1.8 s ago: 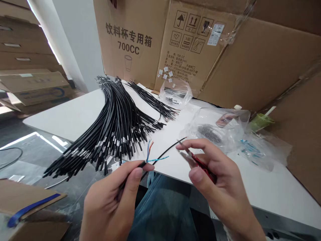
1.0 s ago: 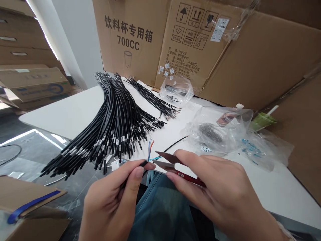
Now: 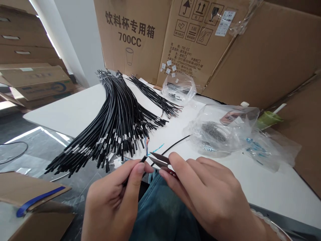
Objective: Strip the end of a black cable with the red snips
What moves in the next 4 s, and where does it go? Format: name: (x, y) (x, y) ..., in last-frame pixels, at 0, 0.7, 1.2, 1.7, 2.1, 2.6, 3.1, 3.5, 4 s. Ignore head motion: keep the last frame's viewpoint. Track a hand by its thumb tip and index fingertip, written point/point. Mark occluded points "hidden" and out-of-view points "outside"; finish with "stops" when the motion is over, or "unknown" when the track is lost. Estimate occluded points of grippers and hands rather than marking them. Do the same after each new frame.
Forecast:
red snips: (167, 165) (164, 159) (169, 145) (170, 153) (175, 151) (190, 162) (180, 165) (174, 162) (175, 162)
black cable with exposed colored wires: (142, 160) (141, 158) (150, 164) (155, 173) (154, 174) (147, 168) (144, 166) (141, 162) (144, 163)
left hand: (144, 165)/(152, 171) (141, 165)/(148, 172) (146, 170)/(154, 178) (165, 163)/(160, 165) (149, 177)/(160, 189) (143, 168)/(147, 189) (143, 167)/(146, 186) (141, 166)/(147, 179) (142, 167)/(148, 180)
right hand: (166, 171)/(168, 157) (168, 164)/(170, 158) (164, 162)/(182, 165) (168, 172)/(167, 191) (163, 176)/(175, 186) (162, 169)/(160, 162) (149, 167)/(156, 160) (142, 161)/(145, 161) (148, 165)/(151, 164)

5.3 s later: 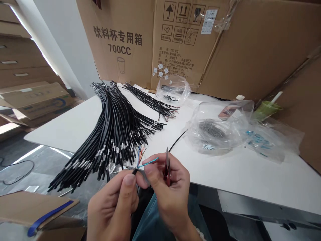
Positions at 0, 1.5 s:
black cable with exposed colored wires: (134, 172) (141, 178)
left hand: (135, 173)/(137, 189) (134, 181)/(141, 178)
right hand: (142, 168)/(149, 172) (144, 178)/(149, 179)

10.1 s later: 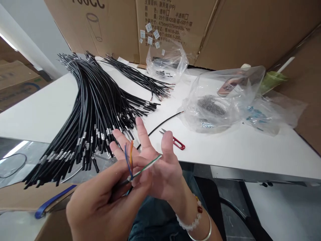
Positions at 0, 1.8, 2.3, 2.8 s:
black cable with exposed colored wires: (122, 185) (146, 199) (122, 194) (122, 191)
left hand: (147, 169)/(145, 170) (163, 192)/(169, 187) (138, 180)/(140, 174) (144, 178)/(134, 174)
right hand: (165, 131)/(137, 118) (128, 165)/(114, 130) (141, 209)/(152, 97) (138, 172)/(136, 113)

